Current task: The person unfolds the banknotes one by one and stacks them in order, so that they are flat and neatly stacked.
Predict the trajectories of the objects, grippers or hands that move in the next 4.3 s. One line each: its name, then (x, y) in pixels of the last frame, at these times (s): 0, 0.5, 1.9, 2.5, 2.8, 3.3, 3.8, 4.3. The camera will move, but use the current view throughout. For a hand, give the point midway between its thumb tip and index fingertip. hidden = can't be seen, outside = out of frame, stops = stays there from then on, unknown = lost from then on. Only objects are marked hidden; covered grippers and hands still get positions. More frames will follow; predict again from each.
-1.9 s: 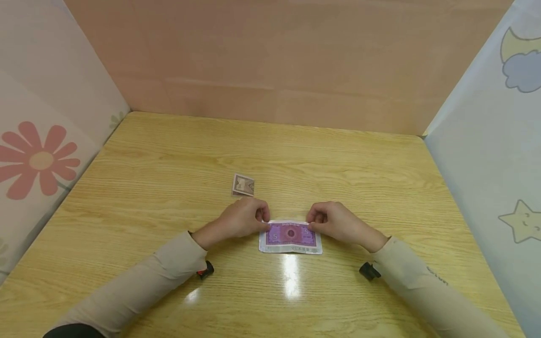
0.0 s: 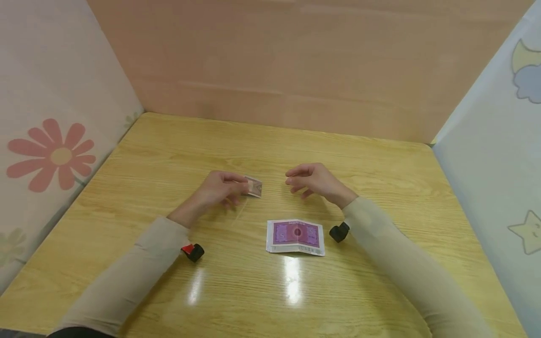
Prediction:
brown banknote: (252, 187) (252, 188) (250, 190) (256, 184) (265, 184) (281, 190) (291, 195) (291, 193)
left hand: (250, 185) (247, 189) (247, 193) (248, 187) (258, 179) (279, 180) (289, 186) (282, 182)
right hand: (292, 179) (277, 178) (263, 184) (271, 179) (283, 177) (299, 182) (303, 176) (310, 182)

